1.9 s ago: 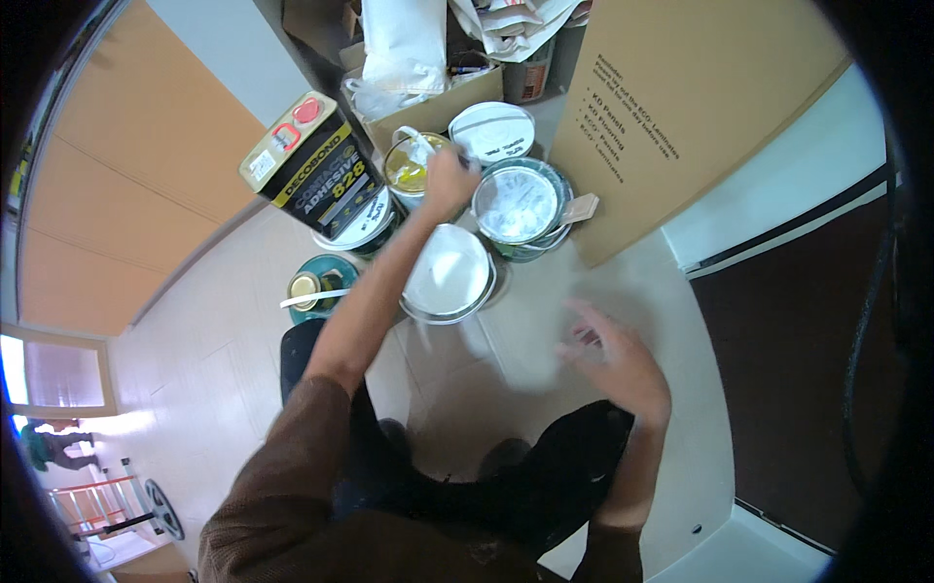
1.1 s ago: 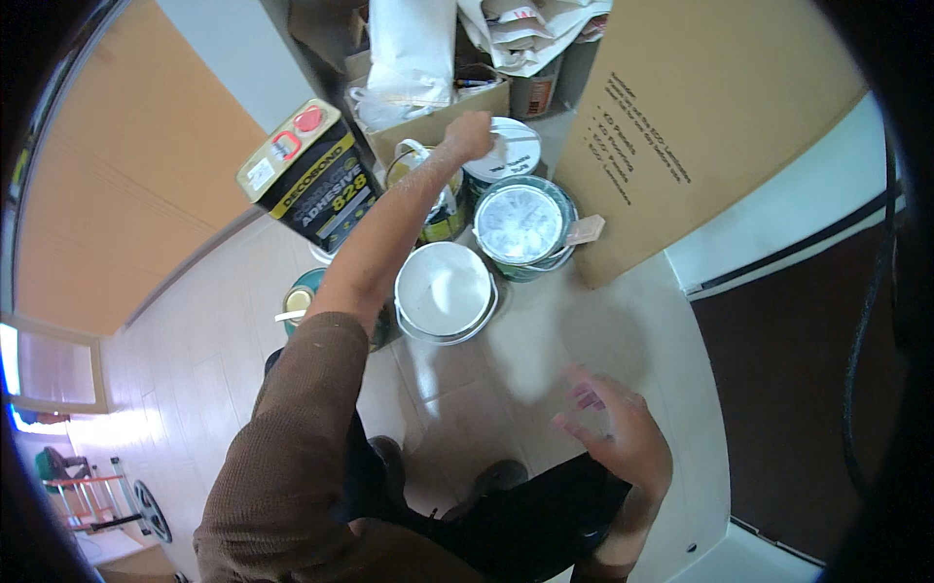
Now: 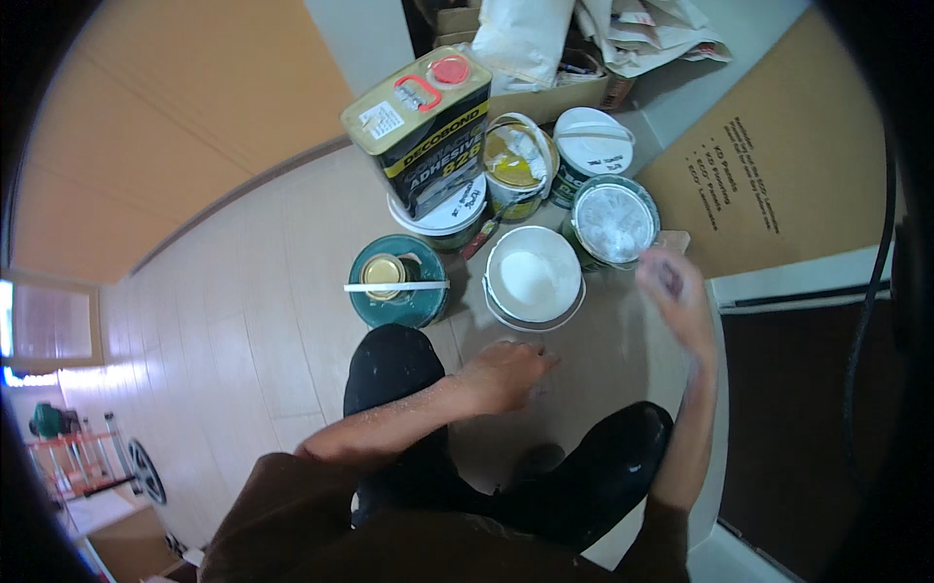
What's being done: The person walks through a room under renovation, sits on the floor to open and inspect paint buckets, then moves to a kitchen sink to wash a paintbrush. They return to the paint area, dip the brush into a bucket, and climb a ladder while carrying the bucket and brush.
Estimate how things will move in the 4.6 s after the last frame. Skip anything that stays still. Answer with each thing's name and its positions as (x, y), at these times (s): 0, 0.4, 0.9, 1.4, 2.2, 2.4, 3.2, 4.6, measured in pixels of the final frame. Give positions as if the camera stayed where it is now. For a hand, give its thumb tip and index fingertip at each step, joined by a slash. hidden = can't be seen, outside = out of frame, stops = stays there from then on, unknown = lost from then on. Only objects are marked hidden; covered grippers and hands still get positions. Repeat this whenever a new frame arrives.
green paint bucket with white handle: (585, 160) (588, 160) (587, 159) (598, 144) (569, 127) (310, 410) (340, 454) (331, 452)
white bucket lid with handwriting: (594, 141) (596, 143) (593, 145) (610, 130) outside (278, 261) (342, 445) (355, 434)
left hand: (537, 390)/(554, 358) (568, 371)/(586, 339) (421, 348)/(409, 302) (446, 390)/(428, 353) (254, 363)/(244, 360) (232, 533)/(228, 531) outside (313, 447)/(310, 443)
right hand: (645, 274)/(643, 255) (616, 140)/(620, 119) (595, 130)/(597, 120) (617, 101)/(613, 92) unknown

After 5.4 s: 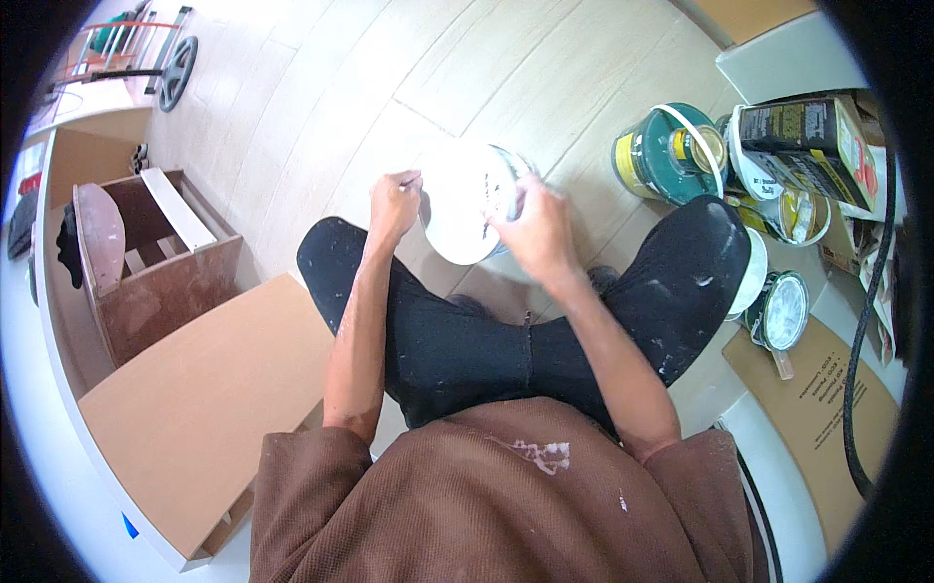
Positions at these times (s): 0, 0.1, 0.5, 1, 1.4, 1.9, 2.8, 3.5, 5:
green paint bucket with white handle: (493, 201) (493, 201) (493, 201) (493, 201) (493, 201) (487, 209) (547, 130) hidden hidden
white bucket lid with handwriting: (468, 201) (454, 202) (441, 205) (476, 197) (480, 193) (488, 206) (603, 167) outside hidden
left hand: (416, 180)/(415, 172) (413, 183)/(414, 177) (411, 186)/(414, 179) (419, 182)/(418, 173) (423, 179)/(413, 168) (283, 243)/(269, 226) (54, 352)/(59, 345) unknown
right hand: (486, 208)/(513, 202) (474, 209)/(497, 196) (457, 212)/(480, 178) (534, 194)/(535, 186) (553, 180)/(554, 179) (537, 196)/(539, 203) (623, 149)/(635, 171) outside unknown

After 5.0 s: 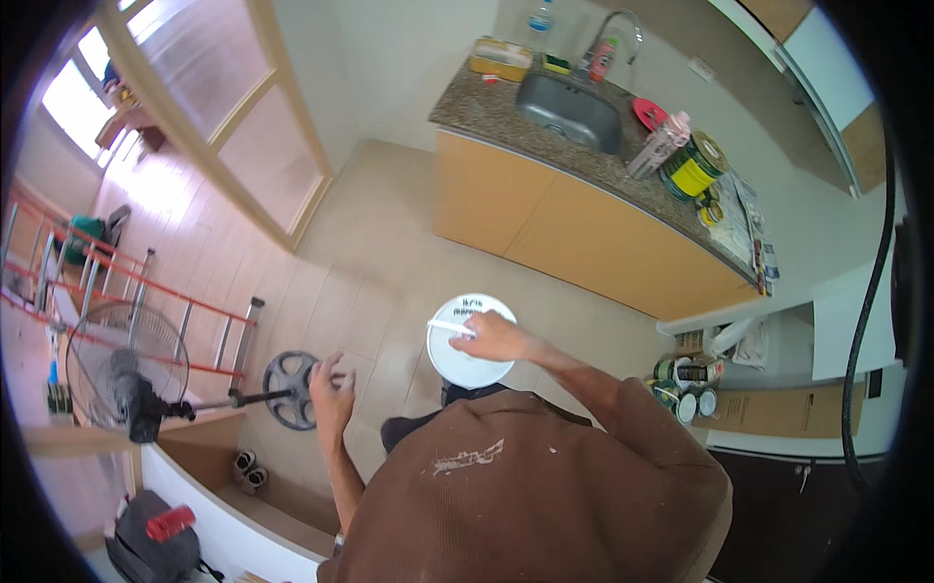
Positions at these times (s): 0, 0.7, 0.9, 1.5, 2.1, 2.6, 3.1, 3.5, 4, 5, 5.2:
green paint bucket with white handle: (470, 350) (549, 85) (561, 80) (686, 135) (723, 166) (718, 163) (696, 165) (690, 171) stops
white bucket lid with handwriting: (471, 340) (563, 92) (569, 90) (685, 184) (714, 203) (702, 200) (686, 180) (681, 179) (690, 169) (703, 161) (707, 155)
clear water bottle with pink cap: (658, 146) (658, 146) (658, 146) (667, 141) (670, 129) (677, 120) stops
left hand: (353, 373)/(342, 356) (538, 153)/(514, 106) (539, 145)/(525, 106) (648, 163)/(647, 129) (662, 157)/(650, 132) (655, 187)/(662, 167) (668, 190)/(666, 160) (657, 184)/(659, 159) (669, 172)/(668, 150) (677, 152)/(672, 147) (673, 151)/(670, 148)
right hand: (454, 345)/(473, 343) (561, 65)/(573, 84) (566, 62)/(577, 82) (697, 142)/(708, 170) (728, 172)/(732, 191) (722, 158)/(722, 173) (711, 135)/(709, 151) (722, 156)/(722, 158) (721, 177)/(718, 183) (726, 174)/(724, 181) (735, 161)/(733, 167)

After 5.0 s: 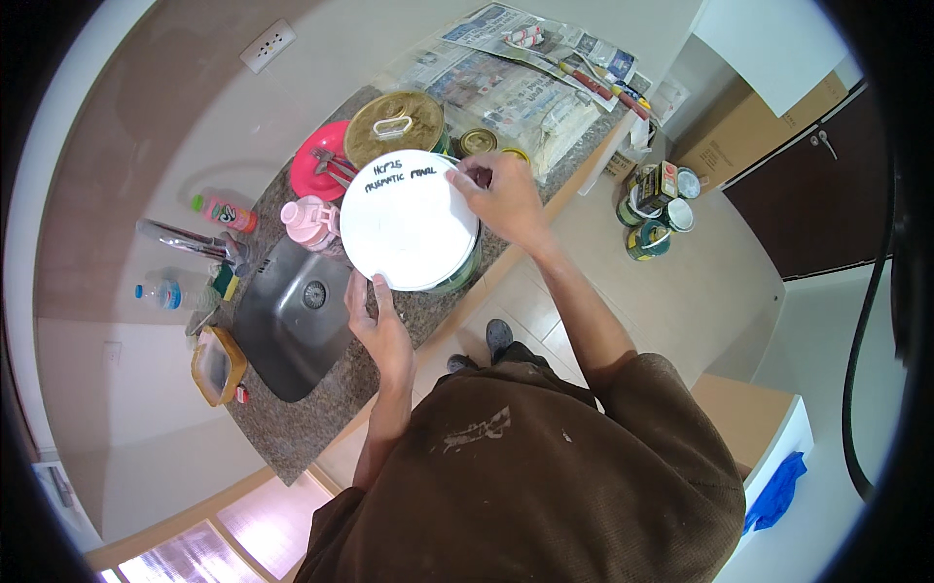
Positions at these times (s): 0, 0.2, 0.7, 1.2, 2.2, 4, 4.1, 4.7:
white bucket lid with handwriting: (409, 220) (400, 218) (442, 256) (482, 334) (520, 310) (531, 107) stops
thin paint-speckled paintbrush: hidden hidden hidden hidden hidden (419, 346) (409, 349) (317, 322)
left hand: (378, 278)/(366, 262) (374, 284)/(367, 265) (379, 344)/(368, 327) (392, 341)/(412, 331) (513, 361)/(501, 353) (339, 417)/(338, 426) (316, 406)/(313, 415) (235, 247)/(227, 245)
right hand: (453, 177)/(463, 178) (436, 170)/(446, 165) (526, 261)/(530, 233) (566, 331)/(556, 328) (600, 132)/(594, 129) (522, 324)/(497, 319) (505, 334)/(478, 328) (335, 321)/(331, 317)

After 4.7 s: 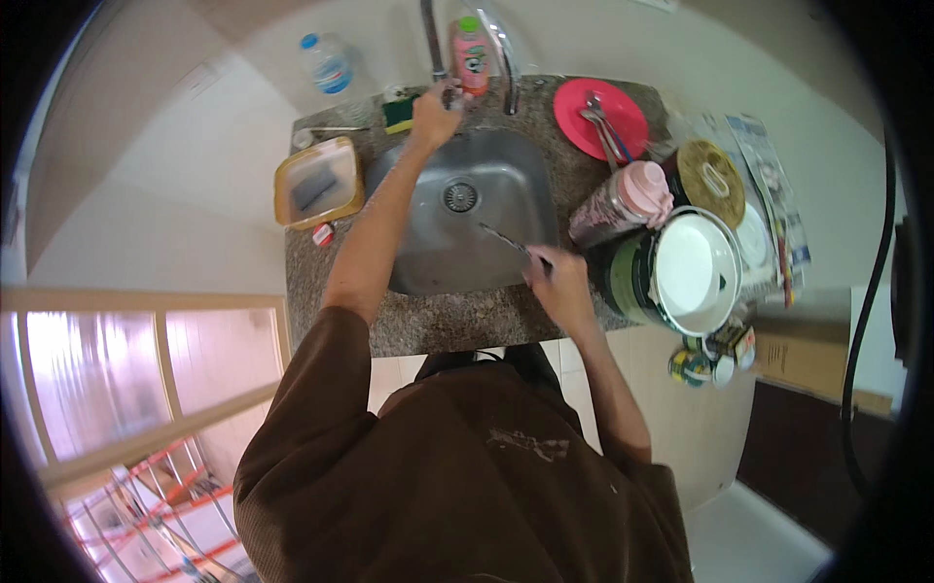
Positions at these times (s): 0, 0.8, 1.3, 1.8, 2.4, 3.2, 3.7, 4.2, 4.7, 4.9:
thin paint-speckled paintbrush: (514, 245) (477, 176) (483, 175) (482, 162) (485, 148) (500, 160) (494, 161) (498, 172) (502, 183) (503, 186)
left hand: (465, 95)/(452, 84) (452, 95)/(450, 96) (450, 104)/(448, 103) (492, 148)/(528, 153) (489, 120)/(515, 113) (540, 136)/(534, 137) (503, 120)/(534, 129) (469, 127)/(514, 123) (497, 133)/(521, 133) (531, 126)/(552, 139)
right hand: (535, 261)/(533, 253) (485, 147)/(490, 143) (482, 145)/(488, 140) (475, 144)/(475, 138) (481, 125)/(480, 119) (486, 141)/(485, 133) (484, 147)/(484, 152) (478, 158)/(478, 162) (484, 168)/(486, 169) (489, 170)/(491, 172)

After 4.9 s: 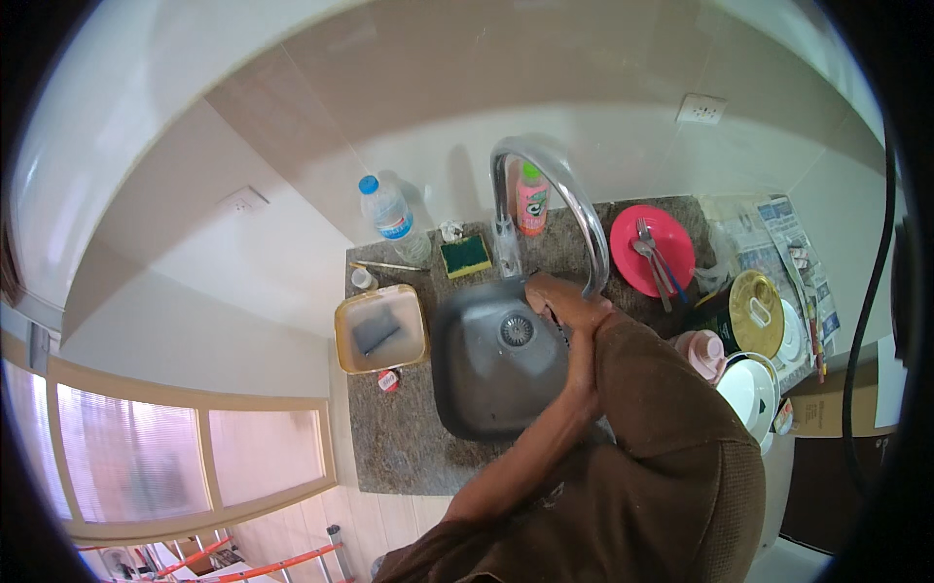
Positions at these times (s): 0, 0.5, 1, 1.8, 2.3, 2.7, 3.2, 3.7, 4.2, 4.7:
thin paint-speckled paintbrush: (558, 324) (570, 363) (566, 317) (544, 292) (548, 286) (535, 318) (515, 366) (516, 368) (521, 365) (523, 359)
left hand: (601, 298)/(616, 302) (563, 273)/(578, 284) (551, 292)/(568, 296) (573, 312)/(568, 310) (561, 309)/(556, 309) (553, 340)/(552, 335) (532, 336)/(535, 345) (533, 348)/(533, 352) stops
right hand: (544, 309)/(545, 308) (543, 308)/(547, 302) (586, 340)/(588, 328) (563, 307)/(548, 313) (509, 351)/(499, 355) (552, 327)/(547, 321) (544, 309)/(537, 310) (551, 316)/(541, 314) (558, 320)/(550, 314) (557, 318)/(550, 312)

